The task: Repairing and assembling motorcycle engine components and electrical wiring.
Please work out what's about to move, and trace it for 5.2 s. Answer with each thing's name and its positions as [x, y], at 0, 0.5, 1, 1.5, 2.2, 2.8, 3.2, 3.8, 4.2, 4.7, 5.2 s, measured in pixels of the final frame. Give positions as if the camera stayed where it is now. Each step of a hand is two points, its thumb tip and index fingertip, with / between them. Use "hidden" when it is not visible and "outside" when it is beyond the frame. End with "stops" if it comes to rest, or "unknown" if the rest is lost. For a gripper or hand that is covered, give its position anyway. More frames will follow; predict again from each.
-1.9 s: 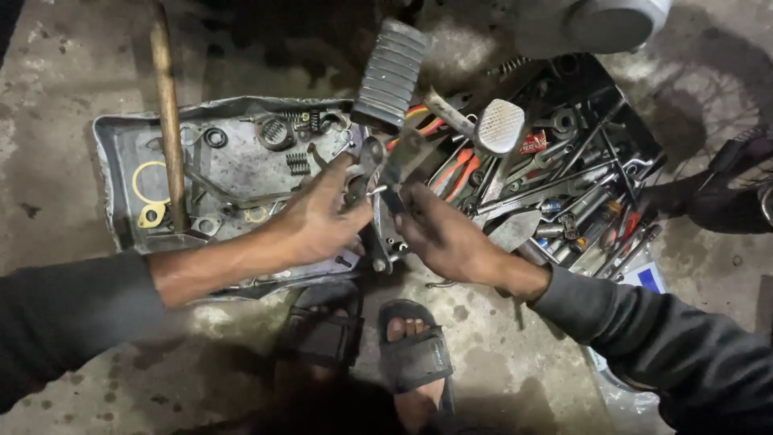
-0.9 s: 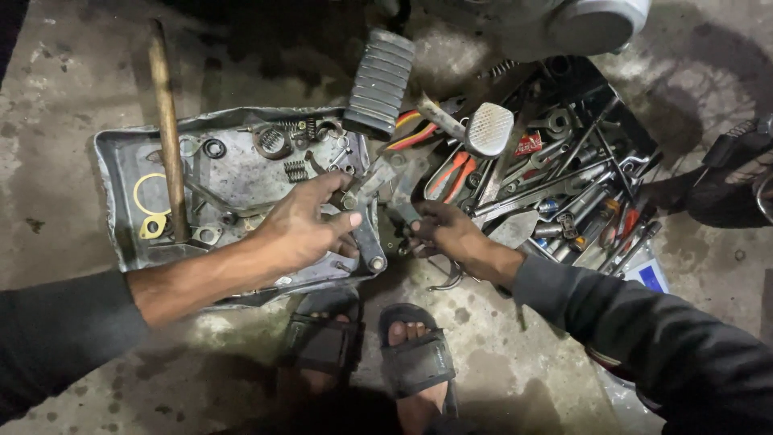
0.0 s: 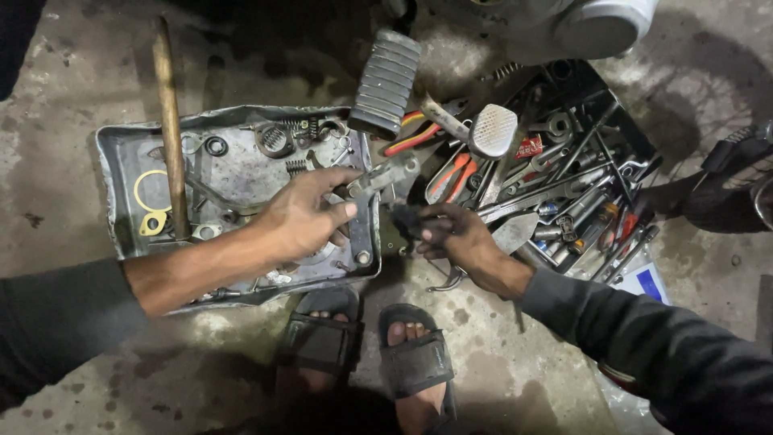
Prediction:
black curved metal bracket plate: [400, 211] [402, 204] [404, 204] [402, 202] [395, 203] [394, 202] [390, 203] [388, 204] [386, 203] stops
right hand: [421, 236]/[420, 215] [425, 232]/[419, 211] [417, 239]/[418, 210] [410, 247]/[414, 219] [393, 251]/[401, 232] [388, 254]/[399, 232] [385, 254]/[395, 234] [379, 254]/[394, 228] [377, 252]/[392, 230] stops

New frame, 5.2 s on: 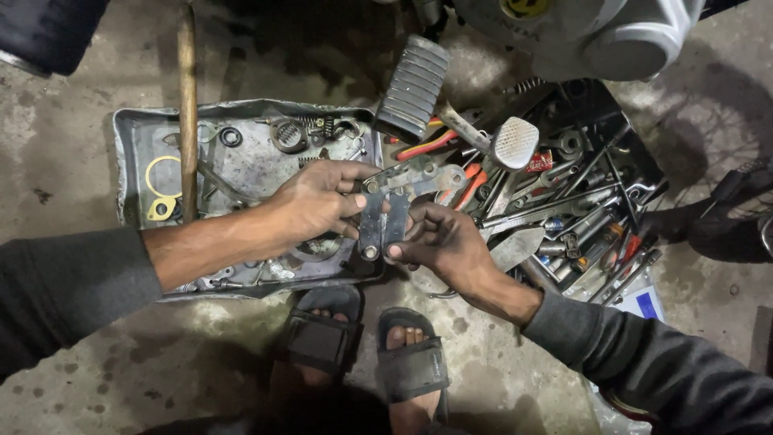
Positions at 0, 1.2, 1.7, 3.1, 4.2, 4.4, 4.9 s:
black curved metal bracket plate: [397, 204] [401, 200] [398, 201] [396, 197] [412, 204] [421, 218] [427, 195]
dark curved metal bracket plate: [372, 204] [375, 200] [372, 201] [380, 203] [391, 183] [399, 204] [406, 183]
long steel bolt: hidden hidden hidden hidden [415, 251] [436, 264] [466, 222]
long steel bolt: hidden hidden hidden hidden [363, 194] [366, 222] [381, 212]
left hand: [367, 207]/[383, 181] [371, 200]/[385, 168] [362, 201]/[378, 168] [363, 197]/[376, 165] [353, 167]/[361, 171] [367, 205]/[401, 172] [373, 209]/[396, 190]
right hand: [384, 255]/[397, 232] [395, 243]/[402, 224] [395, 245]/[405, 223] [392, 236]/[391, 205] [442, 228]/[409, 206] [454, 233]/[413, 215] [470, 186]/[435, 168]

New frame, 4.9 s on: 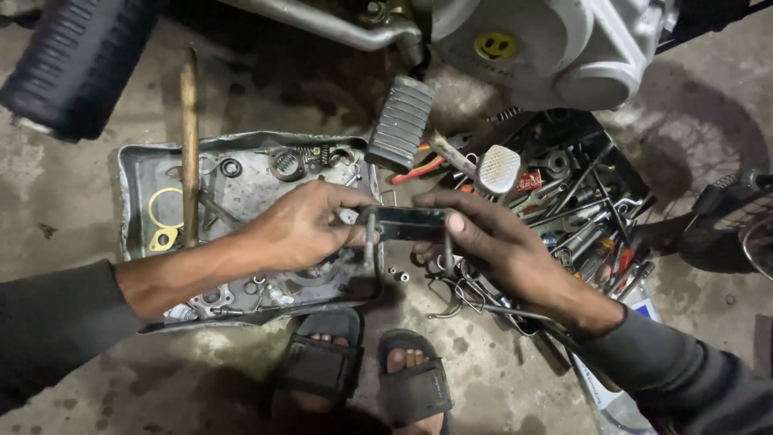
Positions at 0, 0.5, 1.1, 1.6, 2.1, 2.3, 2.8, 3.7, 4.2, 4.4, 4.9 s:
black curved metal bracket plate: [411, 224] [411, 224] [422, 210] [431, 207] [455, 234] [447, 245] [471, 211] [472, 198] [471, 201] [466, 205] [538, 201]
dark curved metal bracket plate: [394, 210] [393, 236] [374, 218] [366, 209] [388, 253] [383, 267] [381, 243] stops
long steel bolt: [448, 248] [449, 237] [454, 226] [472, 230] [500, 265] [494, 271] [529, 235] [514, 217] [516, 217] [513, 222] [614, 233]
long steel bolt: [370, 239] [369, 232] [374, 196] [393, 204] hidden hidden hidden hidden hidden hidden hidden
left hand: [362, 236]/[383, 217] [362, 234]/[378, 237] [375, 240]/[371, 197] [369, 241]/[360, 216] [377, 255]/[427, 211] [361, 272]/[410, 237] [370, 256]/[366, 242] [388, 204]/[389, 195] [411, 206]/[411, 202] [406, 204]/[405, 203] [403, 199]/[415, 189]
right hand: [450, 214]/[418, 196] [465, 237]/[431, 211] [469, 218]/[452, 206] [484, 211]/[464, 200] [512, 238]/[489, 227] [505, 241]/[482, 232] [536, 214]/[515, 202] [516, 192]/[499, 181] [527, 199]/[509, 192] [521, 202]/[504, 193] [628, 198]/[587, 183]

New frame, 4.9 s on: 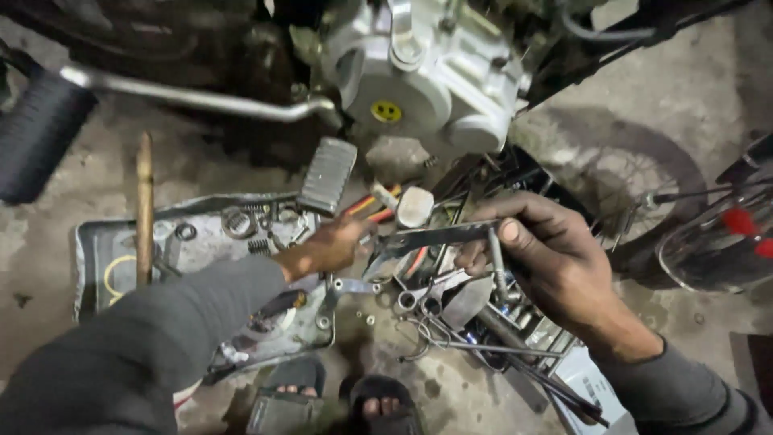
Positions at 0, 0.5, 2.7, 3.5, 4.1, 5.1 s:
black curved metal bracket plate: [432, 237] [493, 87] hidden outside hidden outside
long steel bolt: [496, 259] [597, 113] hidden hidden hidden outside
left hand: [364, 247]/[375, 236] [454, 308]/[451, 291] [692, 28]/[675, 54] unknown
right hand: [500, 228]/[472, 218] [619, 56]/[561, 46] unknown

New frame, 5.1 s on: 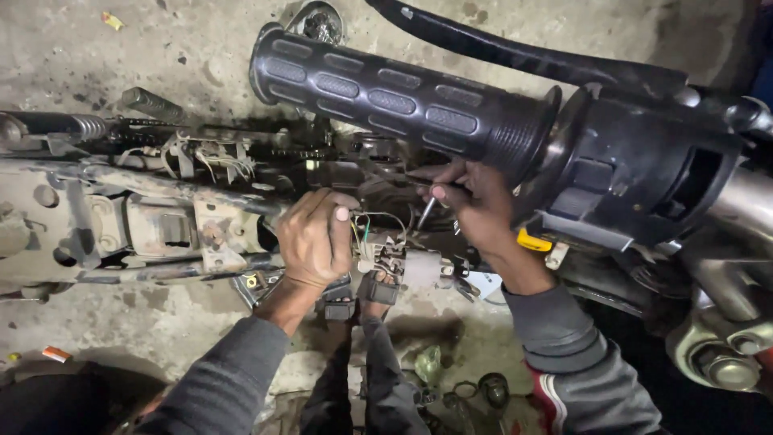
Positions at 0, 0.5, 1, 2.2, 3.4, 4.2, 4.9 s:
black curved metal bracket plate: [413, 180] [396, 183] hidden [388, 192] [392, 185] [386, 180] [379, 196]
long steel bolt: [426, 213] [420, 213] hidden [416, 225] [416, 224] [417, 212] [414, 213]
left hand: [342, 210]/[358, 208] [341, 207]/[355, 206] [335, 206]/[342, 183] [346, 208]/[356, 211] [344, 207]/[348, 215] [341, 210]/[351, 208] [340, 217]/[360, 206]
right hand: [430, 186]/[435, 182] [420, 193]/[418, 188] [414, 176]/[413, 177] [412, 214]/[410, 208] [409, 207]/[410, 206] [421, 185]/[410, 190] [416, 184]/[402, 184]

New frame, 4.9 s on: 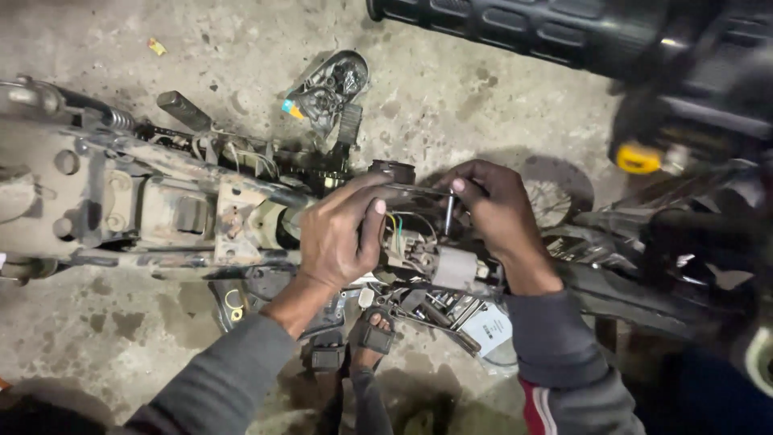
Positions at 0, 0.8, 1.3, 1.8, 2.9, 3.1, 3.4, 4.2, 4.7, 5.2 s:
long steel bolt: [449, 213] [457, 204] [452, 190] [498, 145] [484, 205] [487, 207] [483, 213] [457, 214] [457, 207] [449, 217]
left hand: [376, 205]/[395, 200] [388, 207]/[388, 188] [397, 201]/[405, 193] [384, 203]/[386, 197] [404, 198]/[405, 193] [412, 216]/[413, 207] [402, 215]/[403, 215] [392, 231]/[392, 245] [389, 209]/[384, 221] [383, 208]/[380, 210]
right hand: [455, 182]/[440, 182] [460, 175]/[450, 174] [453, 161]/[449, 155] [500, 148]/[489, 140] [498, 187]/[495, 175] [501, 187]/[499, 175] [497, 184]/[495, 174] [469, 184]/[467, 187] [465, 186]/[471, 182] [448, 202]/[449, 192]

